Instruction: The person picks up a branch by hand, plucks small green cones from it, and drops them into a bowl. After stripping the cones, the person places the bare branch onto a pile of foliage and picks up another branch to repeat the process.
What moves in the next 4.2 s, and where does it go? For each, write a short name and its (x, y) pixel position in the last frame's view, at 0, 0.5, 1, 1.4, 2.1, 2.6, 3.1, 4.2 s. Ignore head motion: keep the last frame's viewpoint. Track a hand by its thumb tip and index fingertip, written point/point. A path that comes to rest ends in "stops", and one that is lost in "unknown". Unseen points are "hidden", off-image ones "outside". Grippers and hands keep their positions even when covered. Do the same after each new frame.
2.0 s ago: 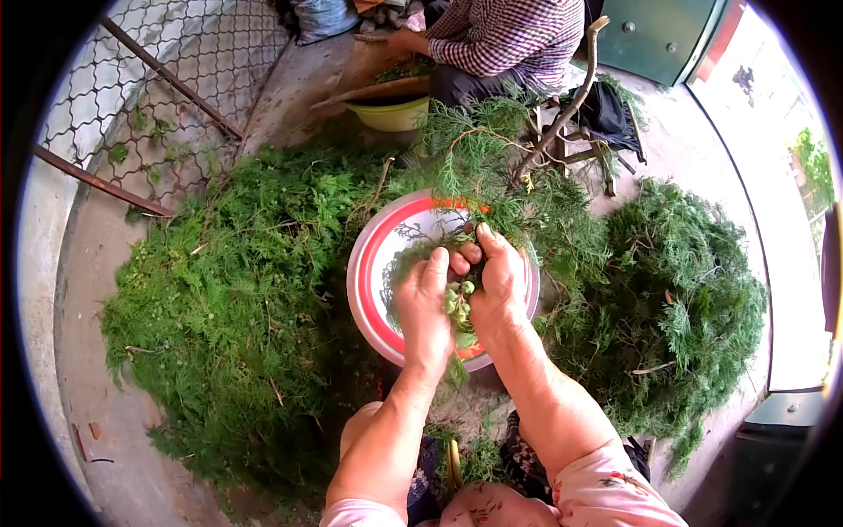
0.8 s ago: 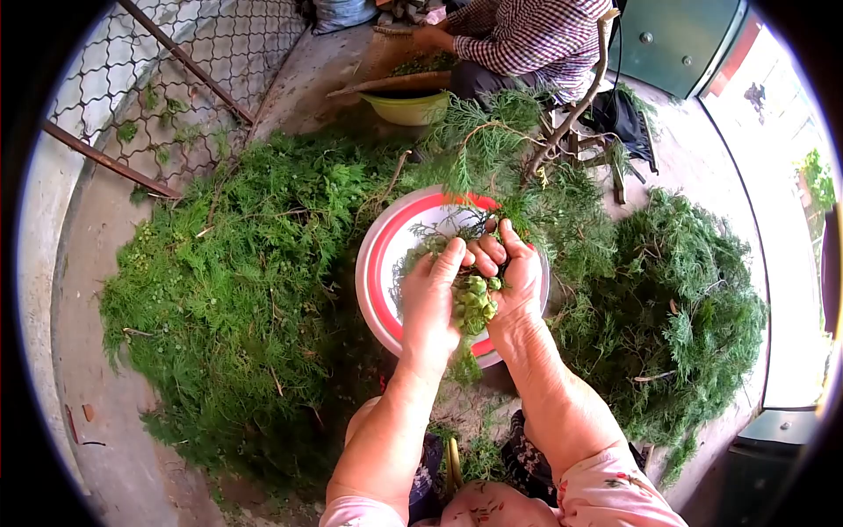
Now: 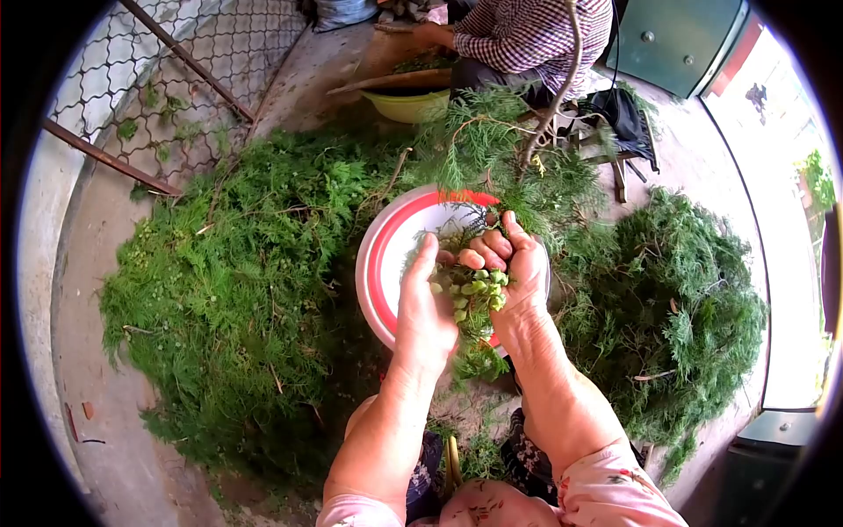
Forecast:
leafy cypress branch with cones: (507, 195) (500, 185) (555, 170) (570, 176) (559, 177) (533, 191) (541, 200) (522, 185)
left hand: (424, 236)/(447, 236) (445, 236)/(447, 258) (394, 249)/(396, 256) (408, 255)/(413, 255) (541, 277)/(507, 240) (472, 233)/(483, 249) (427, 239)/(460, 257) (475, 250)/(477, 243)
right hand: (512, 207)/(514, 247) (526, 199)/(512, 209) (577, 180)/(561, 184) (586, 182)/(574, 185) (546, 197)/(534, 216) (522, 215)/(518, 236) (522, 216)/(512, 225) (501, 211)/(489, 211)

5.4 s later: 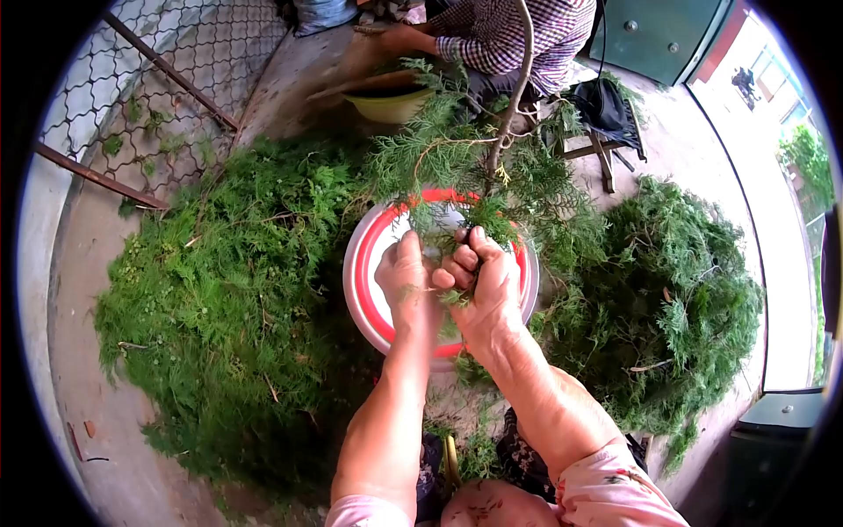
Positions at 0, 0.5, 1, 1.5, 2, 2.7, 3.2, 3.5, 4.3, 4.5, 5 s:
leafy cypress branch with cones: (485, 198) (480, 202) (488, 205) (487, 208) (521, 189) (570, 183) (566, 188) (584, 191) (552, 188) (546, 183) (522, 192)
left hand: (410, 234)/(422, 243) (402, 237)/(406, 253) (407, 239)/(419, 249) (407, 238)/(419, 249) (438, 250)/(443, 257) (496, 297)/(501, 296) (525, 316)/(521, 321) (518, 342)/(515, 350) (408, 270)/(406, 270) (400, 267)/(404, 259) (456, 247)/(442, 244)
right hand: (479, 230)/(467, 240) (464, 238)/(454, 252) (472, 238)/(461, 253) (469, 242)/(462, 261) (524, 202)/(520, 222) (569, 193)/(561, 205) (557, 198)/(548, 212) (581, 194)/(573, 203) (550, 201)/(535, 205) (534, 202)/(521, 206) (493, 212)/(488, 220)

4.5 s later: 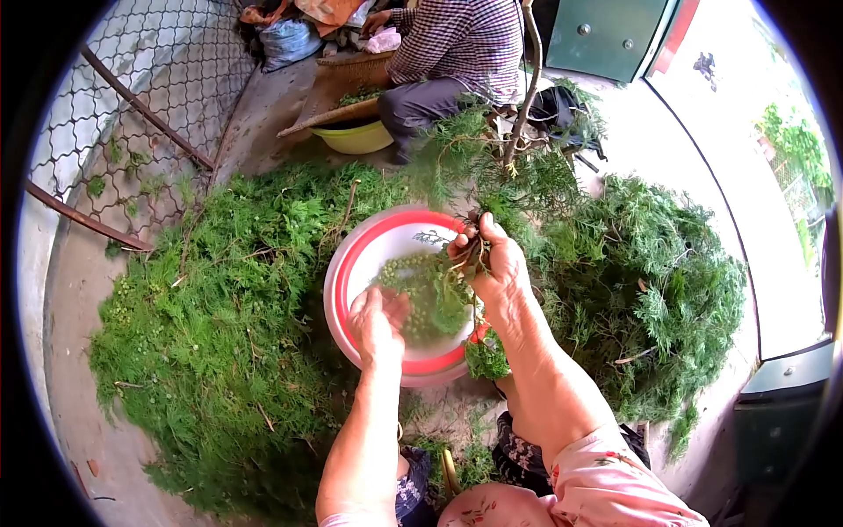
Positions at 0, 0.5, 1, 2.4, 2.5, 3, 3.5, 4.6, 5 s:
leafy cypress branch with cones: (498, 195) (477, 206) (474, 206) (448, 206) (422, 211) (360, 255) (354, 257) (355, 276) (294, 301)
left hand: (372, 288)/(377, 281) (414, 263)/(403, 261) (429, 270)/(422, 270) (392, 271)/(393, 264) (388, 261)/(391, 261) (388, 279)/(375, 252) (388, 277)/(382, 255) (379, 297)/(373, 281) (294, 293)/(305, 294)
right hand: (489, 214)/(477, 219) (451, 228)/(449, 236) (438, 235)/(434, 245) (436, 244)/(435, 255) (416, 268)/(420, 279) (376, 329)/(393, 319) (402, 279)/(399, 245) (435, 242)/(440, 245) (443, 258)/(440, 241)

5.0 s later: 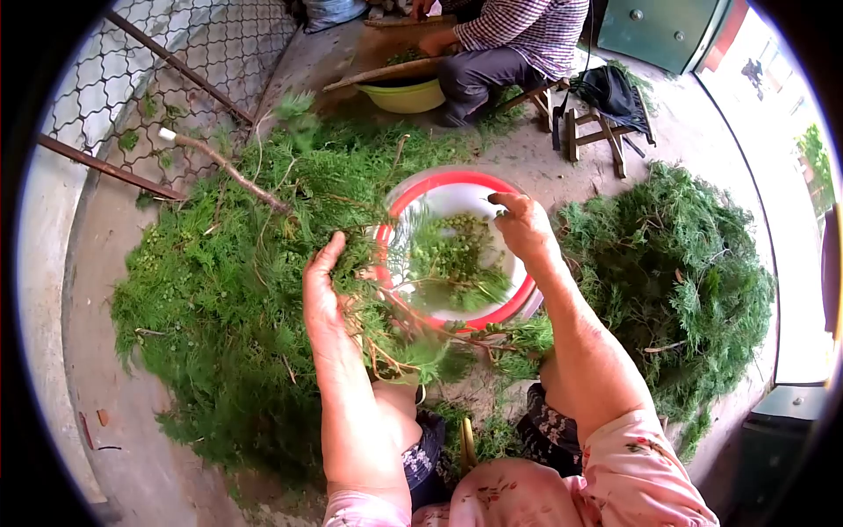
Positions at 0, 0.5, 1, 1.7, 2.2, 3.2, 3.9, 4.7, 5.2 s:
leafy cypress branch with cones: (340, 240) (333, 239) (331, 241) (320, 252) (319, 260) (344, 245) (335, 249) (371, 210) (372, 186)
left hand: (342, 231)/(352, 234) (334, 226)/(349, 230) (330, 224)/(348, 231) (317, 236)/(337, 245) (295, 245)/(335, 237) (310, 246)/(329, 227) (302, 249)/(319, 226) (336, 234)/(343, 230) (309, 231)/(301, 228)
right hand: (496, 214)/(493, 197) (418, 298)/(404, 248) (414, 280)/(407, 266) (465, 246)/(460, 239) (420, 252)/(417, 253) (399, 267)/(393, 270) (416, 261)/(423, 256) (457, 227)/(456, 220) (465, 225)/(465, 212)

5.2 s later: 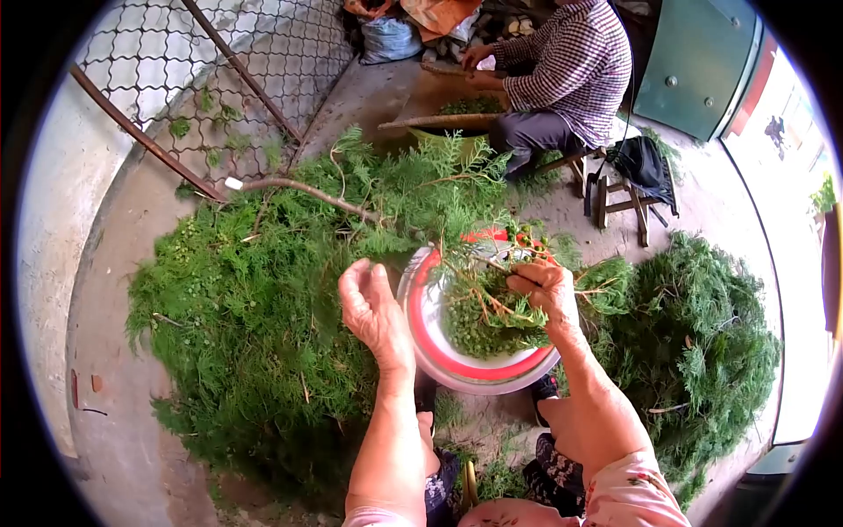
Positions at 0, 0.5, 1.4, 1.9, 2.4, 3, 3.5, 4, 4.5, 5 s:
leafy cypress branch with cones: (435, 235) (431, 254) (433, 254) (460, 228) (471, 213) (475, 230) (439, 252) (422, 274) (442, 288) (453, 294)
left hand: (378, 266)/(368, 262) (413, 269)/(415, 265) (403, 270)/(404, 262) (453, 309)/(458, 302) (450, 307)/(456, 303) (467, 302)/(469, 289) (445, 269)/(450, 270) (423, 265)/(419, 271) (443, 275)/(443, 274) (452, 277)/(462, 276)
right hand: (512, 282)/(513, 271) (515, 287)/(517, 274) (521, 290)/(521, 276) (557, 287)/(547, 264) (550, 265)/(550, 262) (507, 274)/(514, 268) (470, 304)/(471, 287) (483, 325)/(476, 307) (482, 329)/(476, 314) (473, 310)/(493, 280)

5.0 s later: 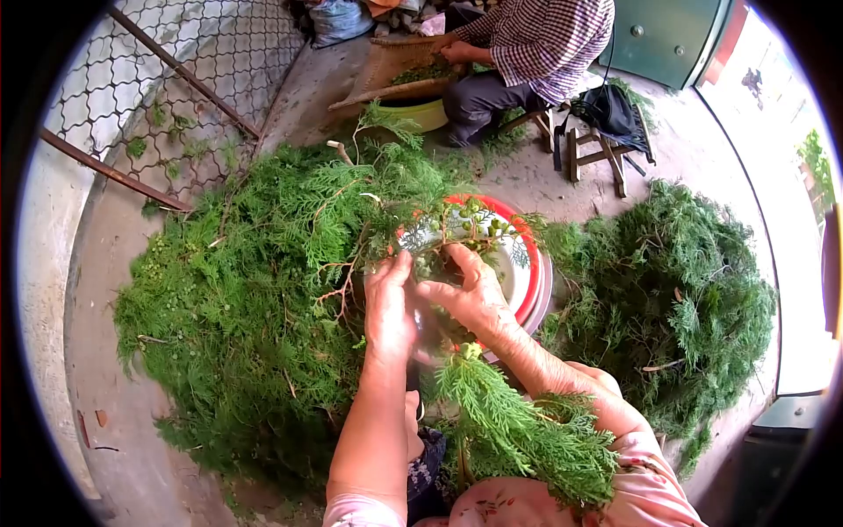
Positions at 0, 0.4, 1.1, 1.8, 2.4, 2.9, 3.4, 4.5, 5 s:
leafy cypress branch with cones: (402, 270) (402, 268) (416, 264) stops
left hand: (399, 253)/(412, 250) (398, 250)/(408, 247) (410, 246)/(421, 246) (418, 244)/(428, 248) (412, 244)/(423, 249) (407, 245)/(417, 245) (396, 245)/(413, 245) stops
right hand: (424, 286)/(444, 250) (429, 280)/(448, 262) (425, 275)/(442, 257) (437, 257)/(432, 253) (429, 260)/(425, 261) (434, 258)/(426, 262) (439, 268)/(430, 271) (435, 274)/(440, 259) (433, 260)/(445, 255)

